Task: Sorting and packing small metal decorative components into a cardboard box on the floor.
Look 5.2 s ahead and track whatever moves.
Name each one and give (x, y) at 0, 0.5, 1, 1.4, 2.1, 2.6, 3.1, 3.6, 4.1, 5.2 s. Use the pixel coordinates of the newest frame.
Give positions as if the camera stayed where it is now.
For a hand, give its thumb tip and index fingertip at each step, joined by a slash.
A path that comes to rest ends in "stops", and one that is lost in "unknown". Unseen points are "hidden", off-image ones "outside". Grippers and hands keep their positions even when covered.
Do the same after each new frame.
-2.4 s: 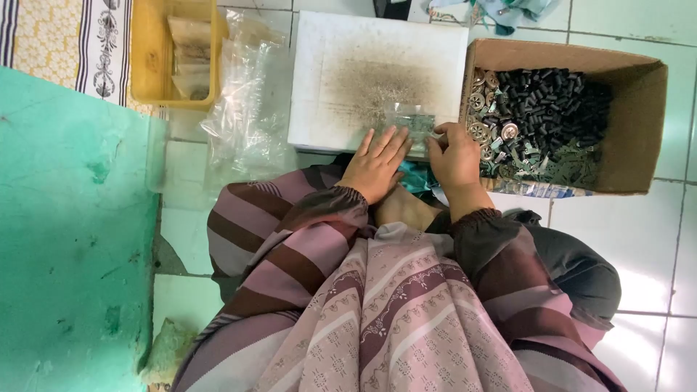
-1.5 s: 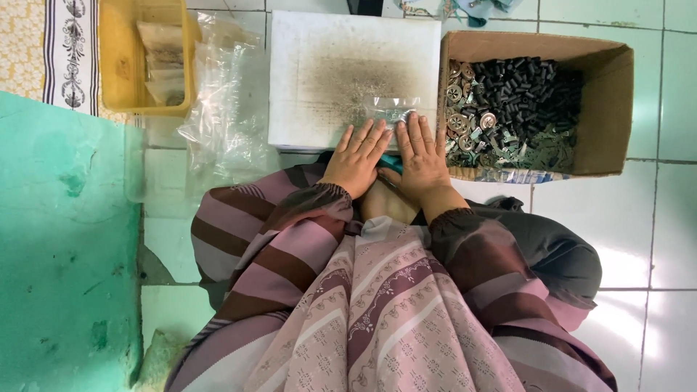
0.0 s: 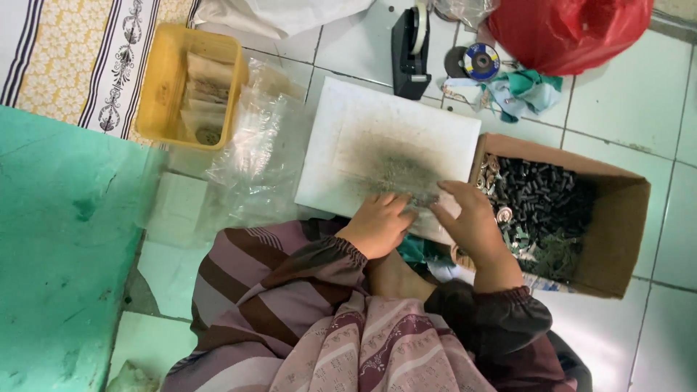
small clear plastic bag of metal parts: (420, 203) (411, 189) (409, 184) (407, 188) (406, 191) (409, 191) (404, 205) (413, 193) (418, 190) (419, 194)
strip of clear tape: hidden (421, 73) (422, 64) (421, 71) (424, 92) (483, 166) (424, 205) (429, 202) (434, 200) hidden
left hand: (409, 225)/(410, 215) (406, 216)/(404, 208) (408, 210)/(401, 204) (407, 216)/(403, 207) (404, 222)/(404, 211) (410, 216)/(408, 218) (398, 219)/(400, 225) (404, 210)/(417, 202) (403, 207)/(425, 194) (408, 215)/(431, 201)
right hand: (433, 208)/(439, 184) (426, 69)/(431, 66) (421, 62)/(421, 65) (428, 74)/(447, 63) (426, 105)/(433, 91) (485, 174)/(497, 166) (428, 210)/(437, 205) (433, 205)/(446, 202) (433, 202)/(448, 204) (424, 229)/(433, 201)

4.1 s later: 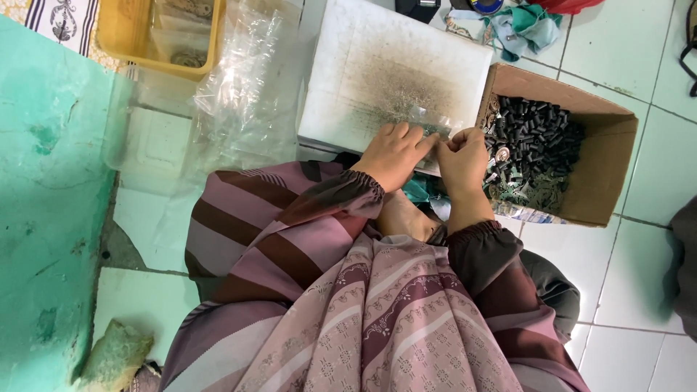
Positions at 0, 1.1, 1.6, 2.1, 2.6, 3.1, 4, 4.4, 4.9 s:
small clear plastic bag of metal parts: (429, 127) (431, 130) (430, 129) (430, 128) (421, 158) (379, 136) (219, 13) (188, 1) (182, 13)
left hand: (413, 147)/(437, 132) (417, 155)/(444, 138) (421, 154)/(443, 138) (420, 136)/(429, 128) (408, 152)/(406, 152) (341, 143)/(330, 109) (166, 20)/(158, 12) outside (213, 8)/outside
right hand: (440, 143)/(455, 144) (436, 168)/(444, 139) (421, 169)/(449, 127) (425, 165)/(441, 137) (429, 164)/(426, 163) (393, 139)/(390, 142) (228, 12)/outside outside (249, 48)/(251, 19)

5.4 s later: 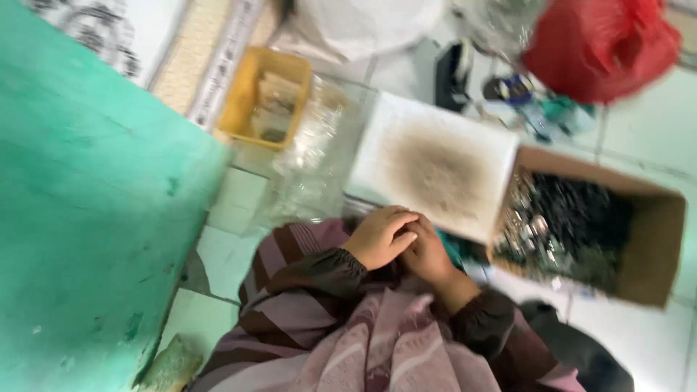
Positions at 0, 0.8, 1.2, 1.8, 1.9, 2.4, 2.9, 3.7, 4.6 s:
left hand: (413, 231)/(417, 216) (445, 258)/(434, 257) (448, 273)/(428, 278) (417, 330)/(394, 328) (411, 321)/(389, 320) (423, 289)/(403, 296) (370, 189)/(363, 168) (371, 199)/(358, 175) (458, 293)/(468, 276)
right hand: (395, 238)/(395, 223) (445, 273)/(449, 261) (445, 290)/(450, 292) (432, 339)/(436, 339) (422, 327)/(426, 329) (445, 291)/(446, 272) (478, 247)/(494, 229) (467, 246)/(483, 235) (493, 274)/(490, 272)

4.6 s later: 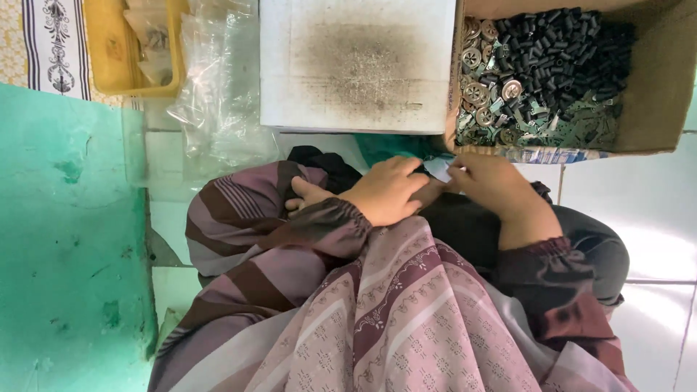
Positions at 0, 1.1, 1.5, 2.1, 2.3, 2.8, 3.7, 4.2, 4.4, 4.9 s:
left hand: (418, 201)/(425, 179) (460, 164)/(471, 151) (461, 167)/(471, 153) (468, 146)/(479, 144) (460, 156)/(468, 149) (470, 153)/(477, 143) (494, 176)/(505, 147) (470, 163)/(485, 148) (471, 165)/(485, 147) (480, 167)/(481, 148)
right hand: (452, 169)/(451, 167) (473, 134)/(466, 128) (491, 114)/(490, 93) (587, 111)/(570, 110) (534, 122)/(524, 125) (602, 101)/(597, 82) (528, 153)/(527, 138) (542, 117)/(540, 108) (552, 97)/(563, 83) (526, 87)/(545, 58)

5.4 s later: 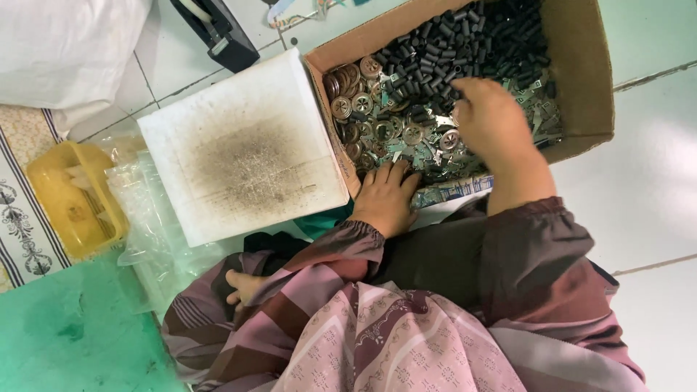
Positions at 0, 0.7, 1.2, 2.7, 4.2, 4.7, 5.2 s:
flat silver metal piece: hidden hidden hidden (469, 137) (309, 205) (284, 175) (282, 170)
left hand: (415, 211)/(415, 178) (415, 212)/(417, 175) (419, 213)/(424, 172) (424, 212)/(420, 178) (289, 211)/(292, 202) (289, 200)/(282, 184) (321, 205)/(312, 191)
right hand: (463, 107)/(456, 86) (496, 113)/(489, 99) (466, 129)/(458, 115) (476, 146)/(481, 134) (341, 184)/(335, 178) (315, 154)/(312, 150) (341, 184)/(340, 173)

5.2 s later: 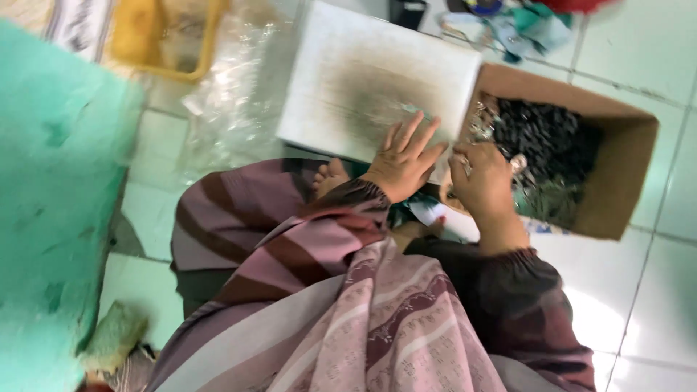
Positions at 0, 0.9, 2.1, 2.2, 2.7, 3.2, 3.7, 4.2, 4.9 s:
flat silver metal piece: hidden hidden hidden hidden hidden (522, 181) (460, 155) (428, 121) (437, 129)
left hand: (433, 163)/(444, 146) (463, 226)/(477, 213) (464, 215)/(474, 211) (467, 214)/(476, 209) (460, 216)/(474, 208) (480, 216)/(487, 197) (444, 151)/(453, 147) (414, 128)/(421, 119) (436, 151)/(442, 140)
right hand: (453, 158)/(456, 149) (536, 205)/(540, 195) (532, 192)/(534, 183) (528, 184)/(525, 177) (529, 184)/(527, 182) (528, 186)/(520, 182) (472, 158)/(472, 152) (437, 127)/(437, 125) (523, 213)/(521, 199)

